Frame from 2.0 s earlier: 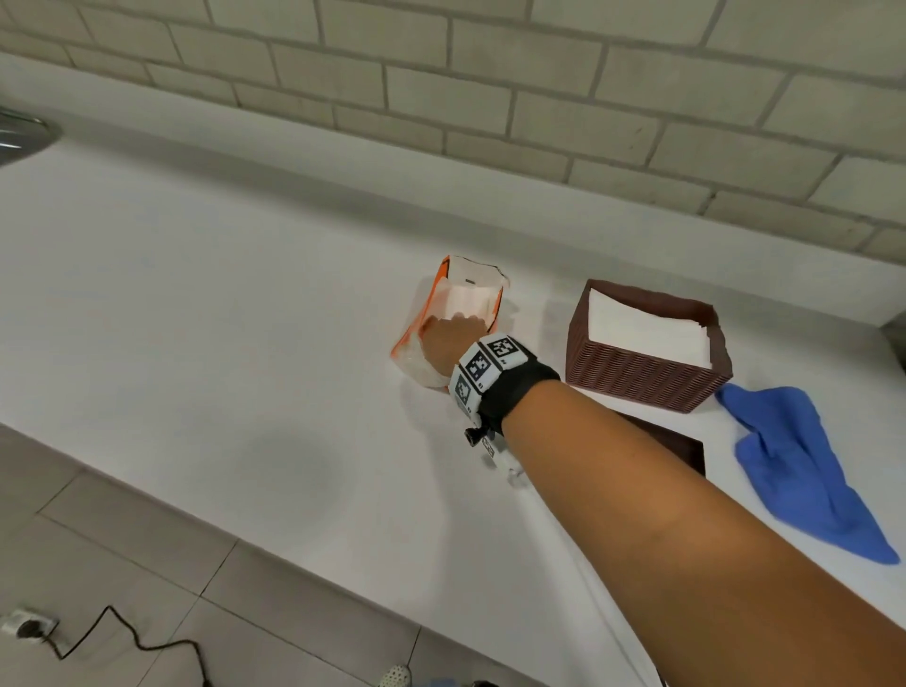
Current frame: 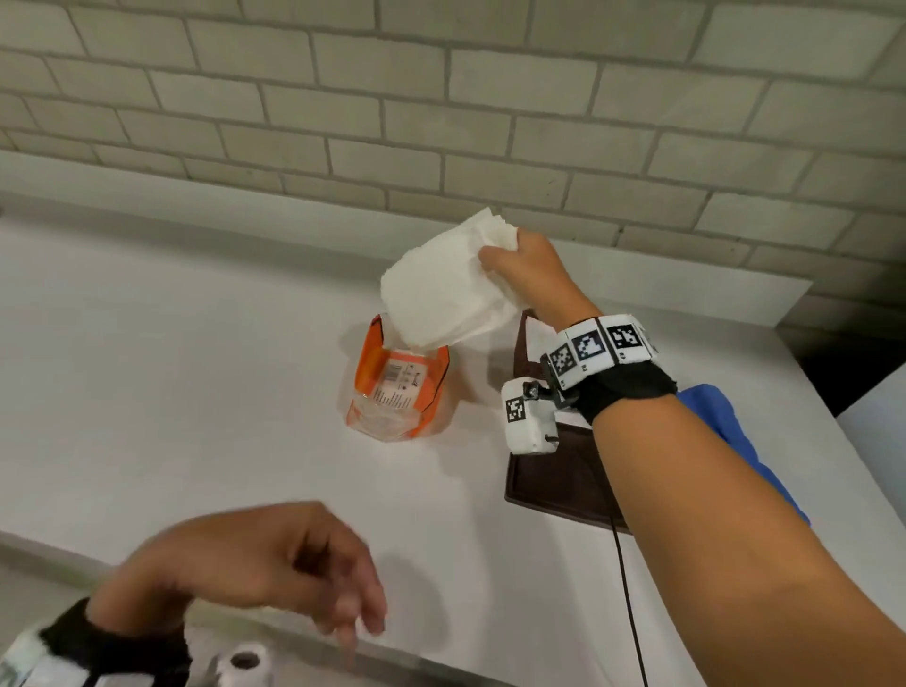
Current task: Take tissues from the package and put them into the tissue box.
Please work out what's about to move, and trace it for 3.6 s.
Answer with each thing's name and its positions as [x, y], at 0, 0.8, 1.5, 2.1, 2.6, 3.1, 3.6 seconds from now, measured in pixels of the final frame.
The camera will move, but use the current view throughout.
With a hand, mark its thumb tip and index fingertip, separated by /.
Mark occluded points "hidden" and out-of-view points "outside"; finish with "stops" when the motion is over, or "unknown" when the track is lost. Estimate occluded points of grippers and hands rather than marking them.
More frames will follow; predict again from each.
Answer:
stack of white tissues: hidden [579, 312] [580, 332] [577, 339] [567, 339] [558, 336] hidden

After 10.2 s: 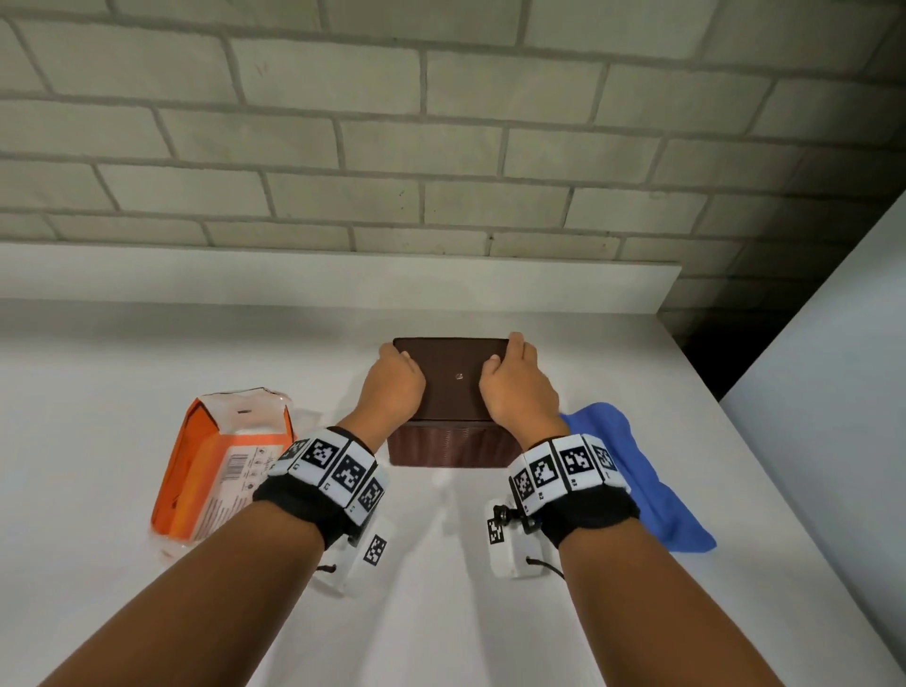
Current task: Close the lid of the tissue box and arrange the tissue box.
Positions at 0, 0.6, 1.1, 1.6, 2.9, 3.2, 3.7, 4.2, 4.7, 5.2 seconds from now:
brown woven tissue box: [453, 418] [453, 418] [461, 414] [462, 384] [434, 366] [428, 380] [449, 421] [451, 449] [459, 464] [460, 475]
flat dark brown lid: [457, 377] [467, 381] [461, 376] [460, 398] [446, 429] [440, 435] [454, 479] [452, 522] [451, 535] [451, 545]
left hand: [399, 355]/[400, 361] [474, 351]/[464, 328] [405, 338]/[419, 378] [384, 342]/[411, 347] [368, 359]/[408, 360] [349, 370]/[383, 367] [365, 382]/[412, 376] [369, 421]/[401, 411] [381, 410]/[429, 424] [417, 427]/[436, 440]
right hand: [497, 354]/[513, 331] [520, 333]/[506, 354] [520, 327]/[505, 369] [528, 355]/[498, 362] [516, 339]/[492, 339] [497, 367]/[505, 339] [517, 429]/[523, 382] [528, 444]/[517, 423] [530, 454]/[525, 453] [521, 441]/[507, 450]

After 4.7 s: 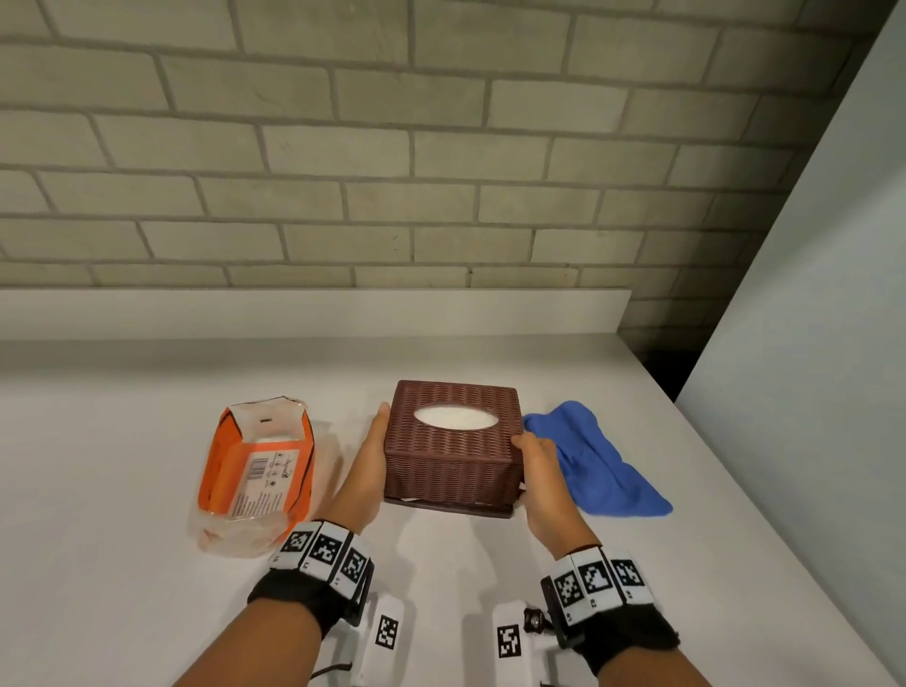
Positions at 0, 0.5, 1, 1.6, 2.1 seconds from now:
brown woven tissue box: [454, 445] [455, 451] [450, 450] [449, 441] [434, 441]
left hand: [388, 405]/[428, 416] [418, 417]/[434, 429] [405, 413]/[421, 428] [397, 416]/[414, 420] [397, 425]/[414, 448]
right hand: [512, 435]/[508, 437] [503, 423]/[492, 429] [504, 414]/[496, 409] [496, 400]/[511, 381] [435, 411]/[457, 393]

